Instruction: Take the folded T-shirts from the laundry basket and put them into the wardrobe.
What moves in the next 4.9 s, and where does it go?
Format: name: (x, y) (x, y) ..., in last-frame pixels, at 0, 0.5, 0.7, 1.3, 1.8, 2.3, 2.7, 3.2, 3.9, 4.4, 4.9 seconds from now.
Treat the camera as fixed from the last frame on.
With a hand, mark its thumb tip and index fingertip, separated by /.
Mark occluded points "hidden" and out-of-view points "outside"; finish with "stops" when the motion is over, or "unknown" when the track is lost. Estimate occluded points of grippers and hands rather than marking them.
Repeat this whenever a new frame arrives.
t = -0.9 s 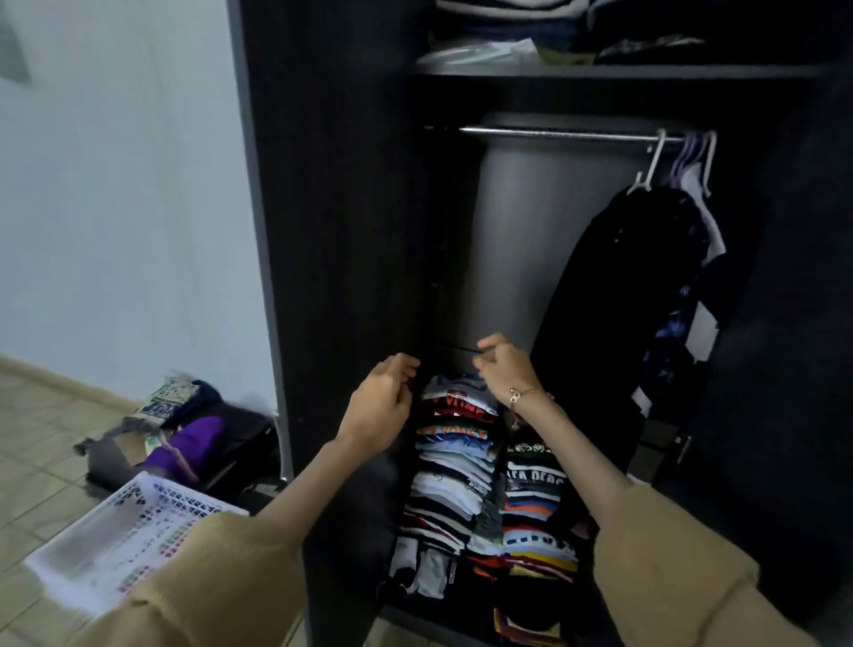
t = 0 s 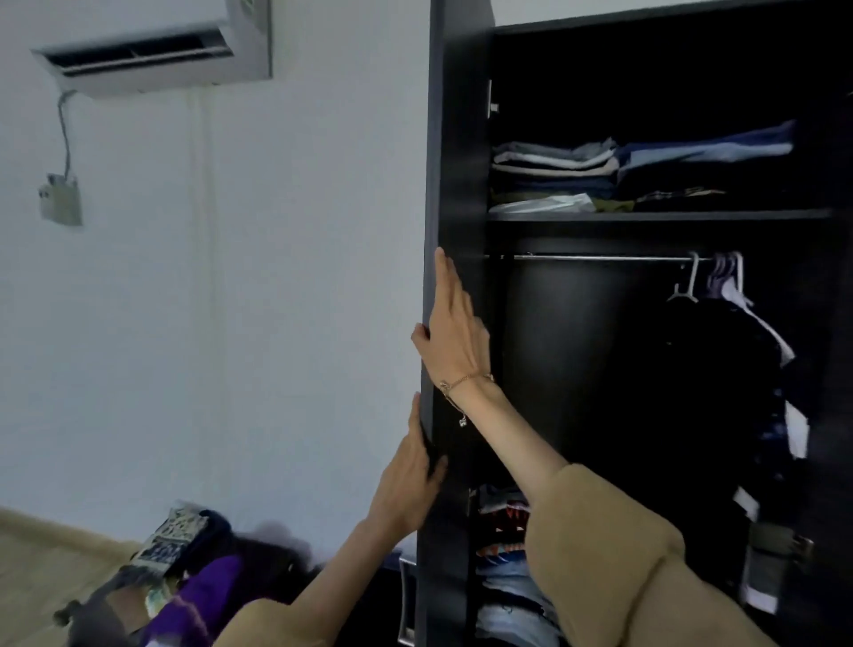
dark wooden wardrobe door: (456, 320) (495, 330) (524, 335) (540, 324) (526, 325) (547, 333) stops
dark wooden wardrobe door: (837, 374) (837, 374) (837, 374) (837, 374) (837, 374) (837, 374) (837, 374) outside (848, 314) (682, 311) (709, 298)
left hand: (445, 451)/(419, 389) (516, 468)/(498, 419) (575, 480)/(549, 425) (642, 456)/(622, 395) (632, 440)/(616, 387) (673, 484)/(654, 414) outside outside outside (677, 442)/(660, 403) (634, 434)/(627, 393)
right hand: (415, 317)/(445, 245) (500, 332)/(526, 273) (564, 329)/(595, 285) (643, 318)/(658, 289) (628, 315)/(644, 290) (670, 335)/(669, 313) outside outside outside (680, 283)/(713, 239) (650, 285)/(670, 255)

